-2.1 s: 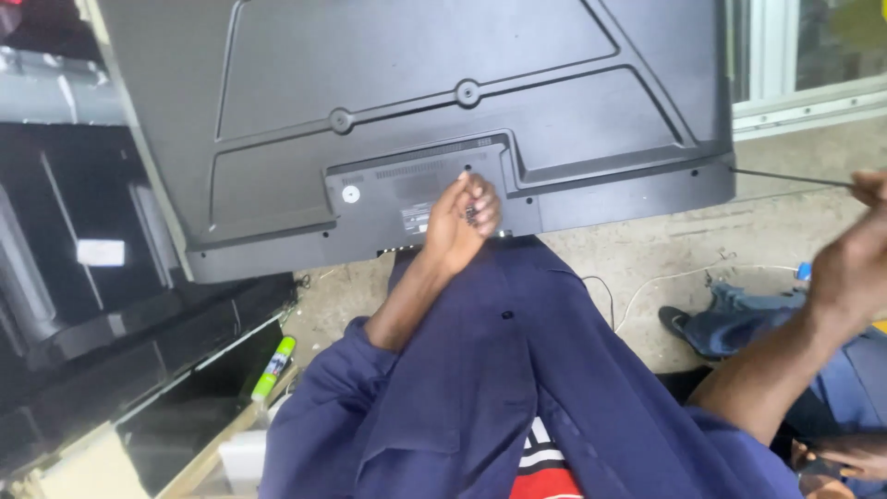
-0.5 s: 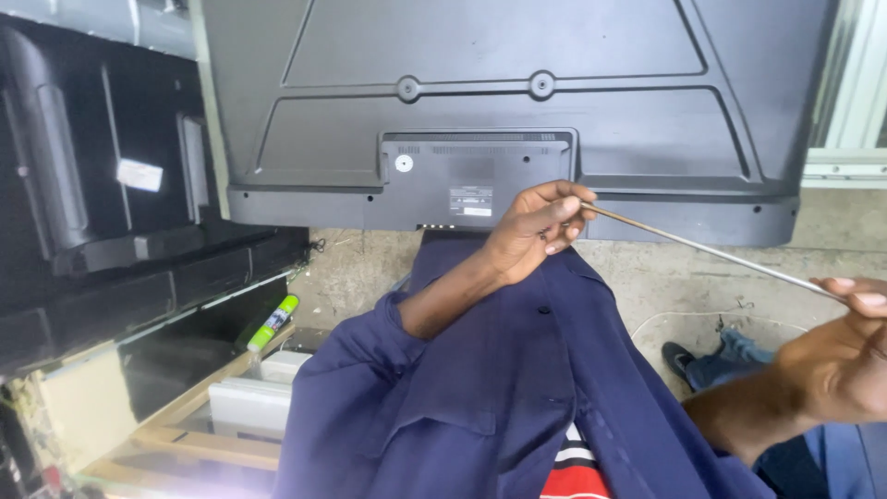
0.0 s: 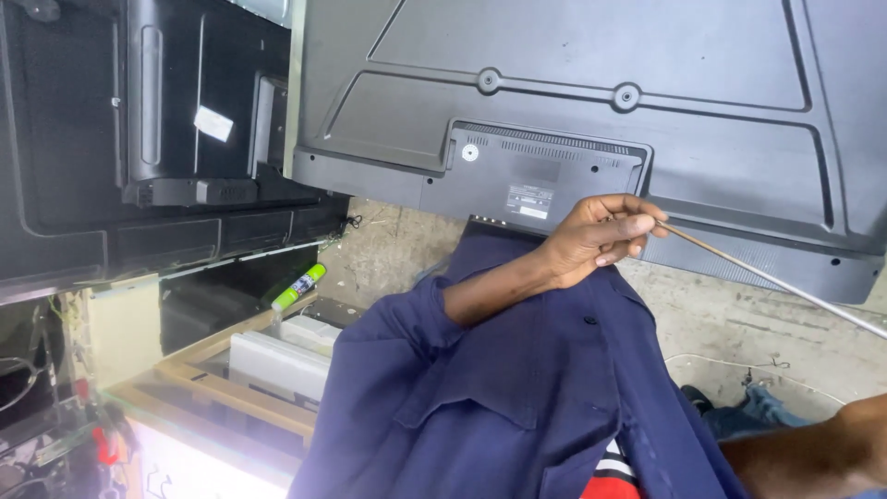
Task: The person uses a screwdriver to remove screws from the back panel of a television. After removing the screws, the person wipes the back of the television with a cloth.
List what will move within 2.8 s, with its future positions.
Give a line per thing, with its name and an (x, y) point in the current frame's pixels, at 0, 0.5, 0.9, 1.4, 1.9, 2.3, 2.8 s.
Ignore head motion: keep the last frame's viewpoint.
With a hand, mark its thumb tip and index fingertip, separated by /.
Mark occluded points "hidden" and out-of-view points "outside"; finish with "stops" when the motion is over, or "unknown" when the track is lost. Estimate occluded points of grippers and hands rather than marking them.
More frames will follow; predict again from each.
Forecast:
long screwdriver with yellow and black handle: (865, 324) outside outside outside outside outside outside
small dark screw: (700, 215) (756, 208) (806, 202) (886, 256) (876, 251) (868, 256) (866, 257)
left hand: (646, 222)/(661, 215) (630, 215)/(647, 201) (611, 189)/(598, 217) (608, 196)/(571, 220) stops

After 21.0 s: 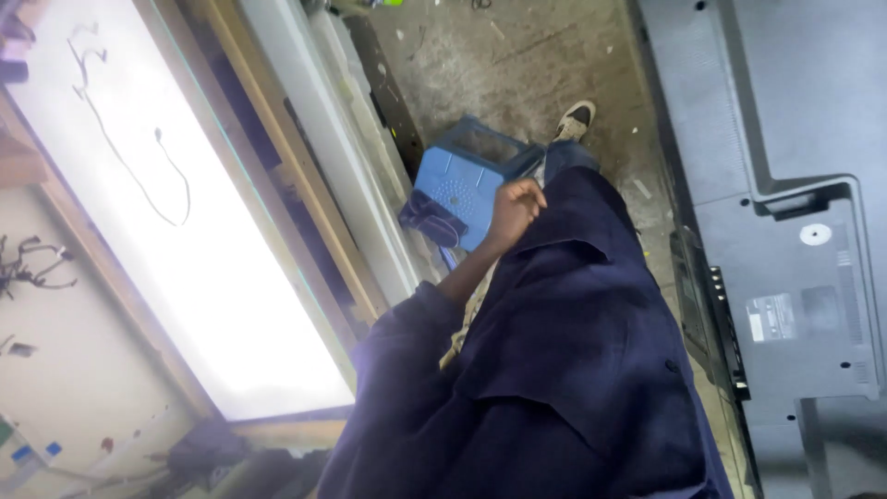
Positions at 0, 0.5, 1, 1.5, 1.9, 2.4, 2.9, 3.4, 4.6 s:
blue striped cloth: (431, 219) (430, 202) (475, 153) (829, 322) outside outside outside outside outside
left hand: (532, 203)/(545, 202) (414, 198)/(414, 199) (455, 193)/(460, 189) (774, 419)/(814, 434) (777, 27)/(797, 18) outside outside outside outside

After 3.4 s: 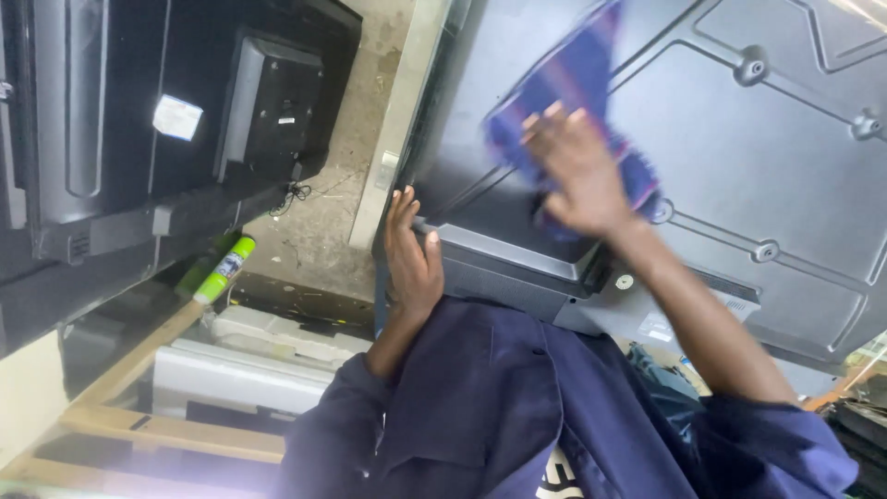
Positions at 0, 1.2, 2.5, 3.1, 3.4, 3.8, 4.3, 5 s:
blue striped cloth: (568, 125) (475, 50) (754, 36) (677, 170) (839, 244) (661, 180) outside outside
left hand: (429, 233)/(418, 200) (437, 221)/(406, 187) (443, 220)/(410, 184) (454, 223)/(422, 185) (454, 223)/(423, 185) (459, 226)/(431, 188) (461, 231)/(438, 196) (471, 233)/(445, 198)
right hand: (536, 202)/(527, 142) (449, 81)/(430, 43) (699, 20)/outside (615, 181)/(625, 137) (809, 212)/(851, 200) (558, 181)/(565, 128) (787, 197)/(829, 164) outside

